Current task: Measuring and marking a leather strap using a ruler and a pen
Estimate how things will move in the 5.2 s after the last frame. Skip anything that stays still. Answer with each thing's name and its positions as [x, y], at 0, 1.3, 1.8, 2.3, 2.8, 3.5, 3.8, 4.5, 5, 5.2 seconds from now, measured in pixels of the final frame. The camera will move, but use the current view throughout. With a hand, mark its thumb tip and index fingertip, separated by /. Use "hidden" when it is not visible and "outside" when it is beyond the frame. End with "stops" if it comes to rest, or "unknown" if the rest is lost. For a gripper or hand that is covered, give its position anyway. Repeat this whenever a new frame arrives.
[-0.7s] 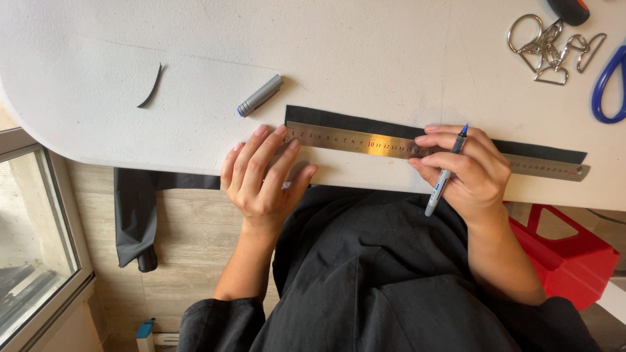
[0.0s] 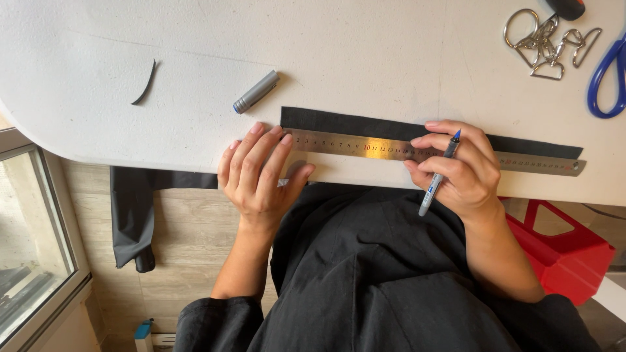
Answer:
silver pen with blue tip: [439, 174] [438, 175] [462, 177] [457, 179] [456, 171] [350, 150] [371, 160] [371, 160] [380, 147] [383, 144]
steel ruler: [432, 153] [434, 154] [437, 154] [435, 154] [422, 151] [422, 151] [419, 150] [425, 151] stops
left hand: [313, 170]/[291, 138] [311, 170]/[298, 145] [310, 173]/[299, 141] [327, 187]/[291, 146] [279, 132]/[297, 147] [286, 146]/[296, 148] [280, 144]/[295, 148] [295, 146]/[300, 146] [286, 144]/[299, 140] [290, 145]/[297, 139]
right hand: [406, 156]/[419, 163] [408, 155]/[421, 164] [431, 156]/[443, 161] [426, 158]/[439, 162] [424, 149]/[413, 129] [309, 148]/[306, 134] [335, 148]/[342, 142] [337, 147]/[344, 144] [342, 138]/[332, 119] [327, 129]/[321, 132]

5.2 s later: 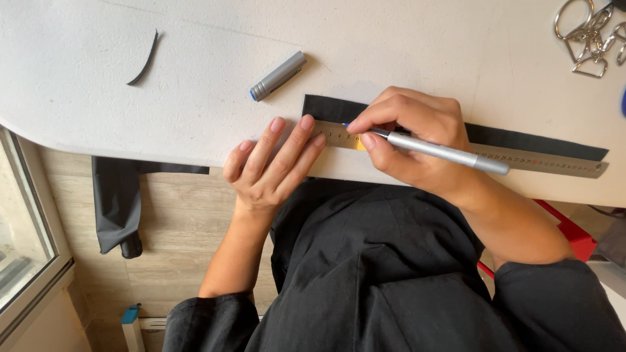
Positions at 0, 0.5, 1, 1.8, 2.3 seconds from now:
silver pen with blue tip: [427, 149] [417, 139] [415, 139] [414, 139] [459, 134]
right hand: [363, 127]/[354, 130] [354, 130]/[366, 124] [352, 126]/[362, 120] [353, 129]/[367, 123] [405, 124]/[397, 120]

